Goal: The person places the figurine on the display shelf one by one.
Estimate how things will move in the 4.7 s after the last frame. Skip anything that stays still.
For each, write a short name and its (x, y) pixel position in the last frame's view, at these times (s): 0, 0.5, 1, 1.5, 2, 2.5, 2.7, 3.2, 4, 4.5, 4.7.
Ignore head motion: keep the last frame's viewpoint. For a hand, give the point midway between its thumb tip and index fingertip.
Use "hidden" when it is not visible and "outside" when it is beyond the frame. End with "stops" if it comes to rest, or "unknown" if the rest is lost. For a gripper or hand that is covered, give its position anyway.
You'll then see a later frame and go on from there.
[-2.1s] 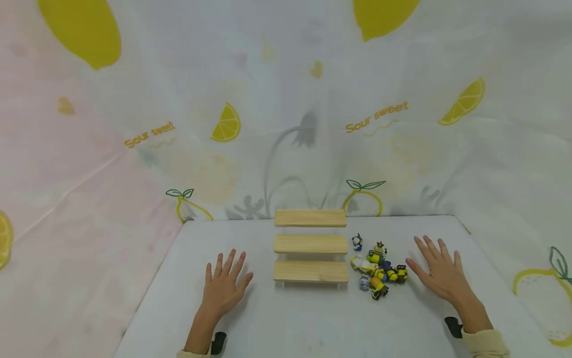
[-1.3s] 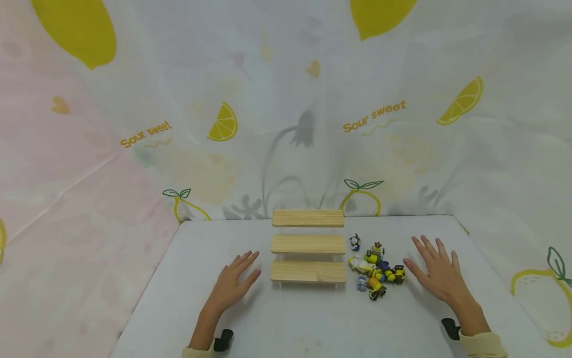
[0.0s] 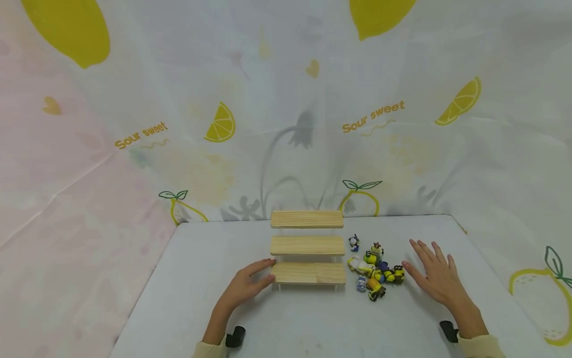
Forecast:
cream and yellow figurine with red top: (376, 250) (376, 250) (376, 250) (376, 250) (375, 251) (376, 250) (376, 247) (370, 251) (341, 262) (316, 267) (308, 268)
right hand: (404, 252) (401, 252) (387, 245) (378, 245) (373, 247) (375, 244) (376, 243) (369, 245) (340, 258) (314, 262) (305, 263)

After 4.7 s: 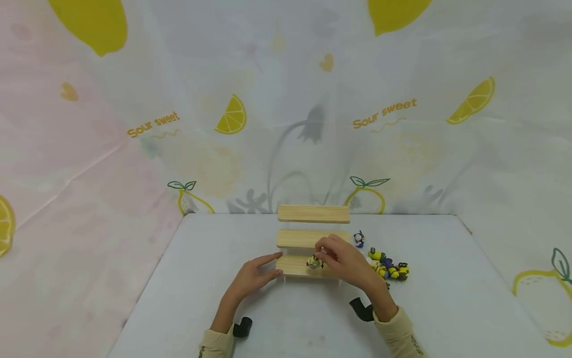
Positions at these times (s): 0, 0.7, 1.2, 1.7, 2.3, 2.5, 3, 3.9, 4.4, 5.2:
cream and yellow figurine with red top: (315, 262) (293, 263) stops
right hand: (312, 257) (287, 255) (283, 255) (283, 256) (292, 255) (302, 255) (330, 260) (378, 264) (394, 261) (407, 265)

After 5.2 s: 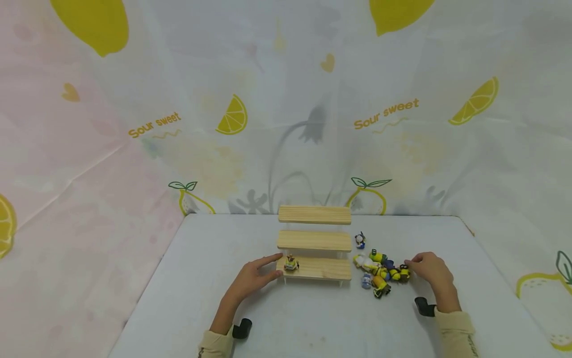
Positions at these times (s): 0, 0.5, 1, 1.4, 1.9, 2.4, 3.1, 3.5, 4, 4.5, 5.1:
yellow and black minion figurine: (404, 272) (404, 272) (406, 272) (405, 269) (394, 265) (371, 259) (332, 260) (318, 263) (311, 265) stops
right hand: (408, 266) (405, 267) (407, 262) (405, 257) (392, 253) (369, 248) (327, 250) (312, 252) (304, 256) stops

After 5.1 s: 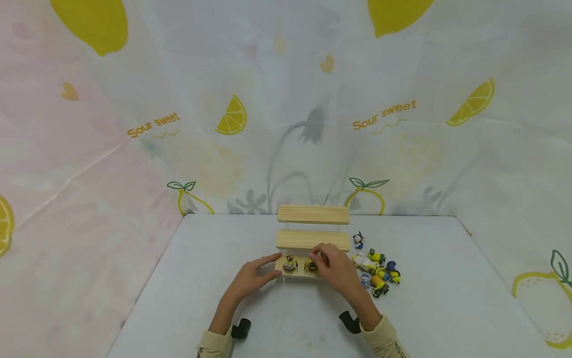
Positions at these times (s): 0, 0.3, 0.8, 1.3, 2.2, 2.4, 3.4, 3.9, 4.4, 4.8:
small pale blue figurine: (365, 280) (365, 280) (365, 280) (365, 280) (363, 280) (361, 280) (367, 271) (366, 262) (349, 262) (341, 264)
right hand: (305, 257) (307, 257) (327, 260) (356, 266) (359, 281) (358, 286) (361, 273) (362, 264) (344, 263) (335, 266)

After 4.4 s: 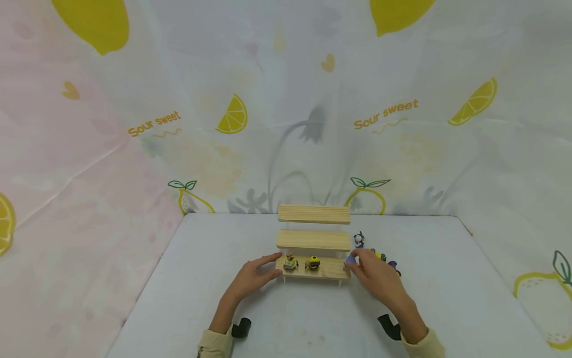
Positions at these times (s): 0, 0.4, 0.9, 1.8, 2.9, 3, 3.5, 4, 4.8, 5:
small pale blue figurine: (349, 262) (341, 263) stops
right hand: (345, 263) (335, 266) (332, 265) (366, 268) (369, 297) (369, 296) (375, 281) (378, 274) (383, 281) (384, 284)

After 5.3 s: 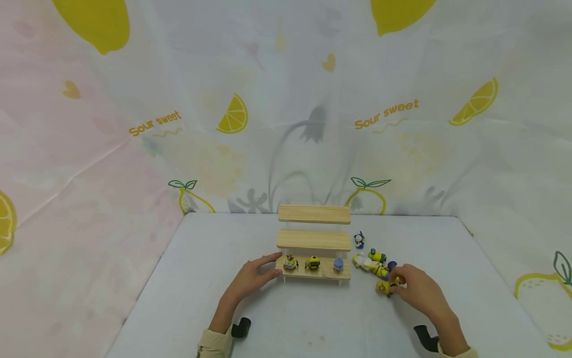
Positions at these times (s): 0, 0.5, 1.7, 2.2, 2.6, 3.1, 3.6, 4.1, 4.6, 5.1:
yellow and orange minion figurine: (384, 287) (386, 284) (346, 239) (323, 223) (307, 220) (293, 224) (285, 233) (286, 235) (286, 235) (278, 259)
right hand: (387, 291) (390, 293) (351, 247) (327, 230) (311, 226) (296, 231) (286, 238) stops

